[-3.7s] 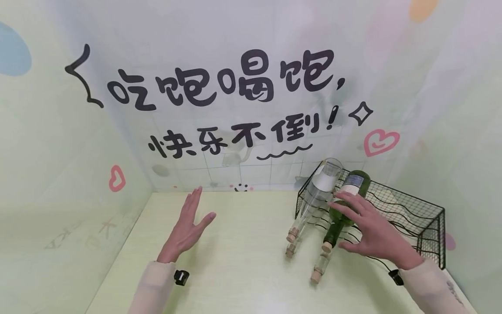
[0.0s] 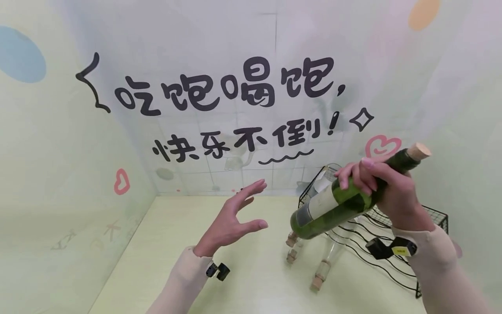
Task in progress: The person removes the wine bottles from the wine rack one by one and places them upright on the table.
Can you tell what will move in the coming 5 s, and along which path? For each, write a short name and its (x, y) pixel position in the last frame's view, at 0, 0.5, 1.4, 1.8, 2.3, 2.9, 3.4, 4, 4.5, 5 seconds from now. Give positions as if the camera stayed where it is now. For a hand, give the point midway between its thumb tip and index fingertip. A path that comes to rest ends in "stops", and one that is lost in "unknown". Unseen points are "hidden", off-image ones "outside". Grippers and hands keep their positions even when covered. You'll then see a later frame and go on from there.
green wine bottle: (347, 201) (319, 211) (291, 236) (287, 240) (282, 240) (261, 229) (241, 216) (222, 206) (208, 198) (198, 195)
left hand: (260, 201) (267, 204) (290, 232) (290, 237) (282, 241) (262, 228) (241, 216) (221, 208) (206, 200) (196, 194)
right hand: (365, 174) (337, 180) (303, 203) (294, 209) (274, 210) (282, 206) (307, 209) (329, 215) (351, 232) (367, 247)

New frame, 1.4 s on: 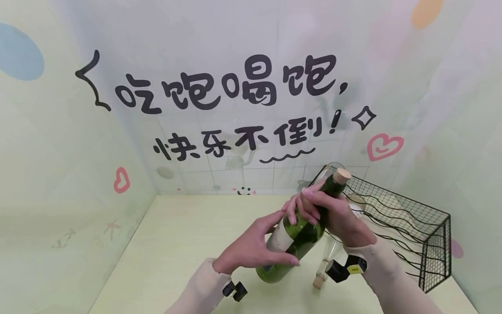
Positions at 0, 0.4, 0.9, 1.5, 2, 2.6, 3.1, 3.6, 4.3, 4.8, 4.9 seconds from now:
green wine bottle: (293, 237) (289, 241) (284, 241) (263, 229) (243, 216) (223, 206) (209, 198) (199, 194) (186, 185) (172, 180) (170, 180)
left hand: (292, 233) (292, 237) (284, 241) (263, 229) (243, 216) (222, 208) (207, 199) (197, 194) (185, 184) (170, 178) (168, 178)
right hand: (305, 204) (297, 210) (276, 210) (284, 207) (309, 209) (331, 215) (353, 232) (369, 247) stops

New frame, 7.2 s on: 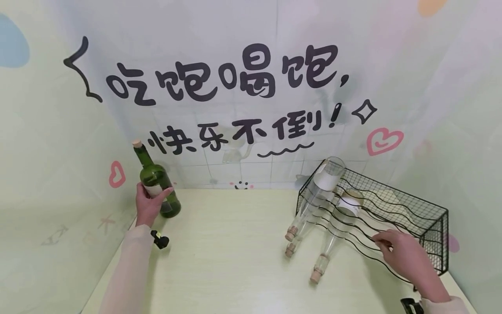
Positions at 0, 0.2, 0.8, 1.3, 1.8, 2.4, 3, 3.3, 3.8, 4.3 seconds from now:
right hand: (366, 242) (363, 239) (344, 227) (328, 219) (309, 216) (291, 214) (288, 215) (293, 216) (298, 217) (294, 220)

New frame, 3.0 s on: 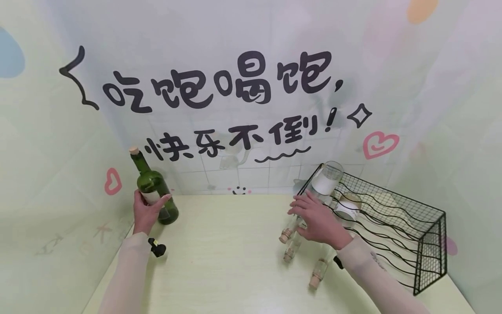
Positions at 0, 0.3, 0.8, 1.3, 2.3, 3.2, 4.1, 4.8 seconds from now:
clear glass bottle with cork: (315, 199) (315, 198) (314, 200) (313, 202) (326, 199) (353, 195) (357, 199) (354, 203)
left hand: (151, 188) (151, 188) (151, 189) (151, 189) (151, 190) (151, 189) (150, 190) (133, 182)
right hand: (286, 220) (291, 220) (296, 222) (291, 225) (302, 216) (341, 200) (356, 197) (364, 195)

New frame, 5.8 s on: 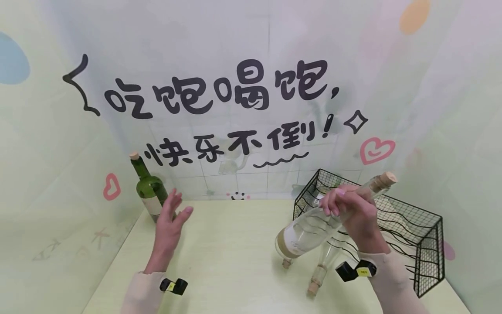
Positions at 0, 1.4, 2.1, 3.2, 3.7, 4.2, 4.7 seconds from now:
clear glass bottle with cork: (320, 225) (287, 242) (283, 251) (273, 248) (264, 240) (250, 227) (231, 213)
left hand: (176, 197) (268, 229) (284, 252) (274, 247) (265, 239) (250, 229) (229, 214)
right hand: (335, 202) (290, 219) (278, 227) (258, 223) (264, 221) (281, 217) (303, 221)

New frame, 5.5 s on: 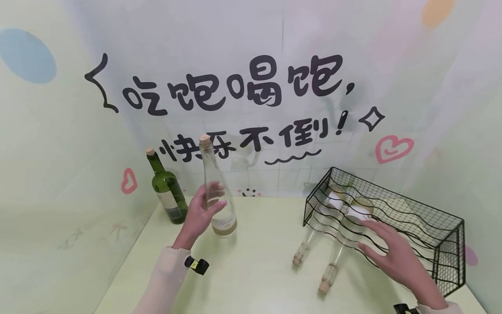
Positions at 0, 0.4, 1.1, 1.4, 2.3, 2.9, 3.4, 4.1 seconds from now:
clear glass bottle with cork: (218, 193) (211, 187) (206, 176) (202, 173) (203, 177) stops
left hand: (215, 192) (209, 185) (203, 173) (198, 169) (198, 172) stops
right hand: (350, 234) (365, 246) (369, 248) (370, 247) (370, 246) (370, 246) (367, 244) (352, 242)

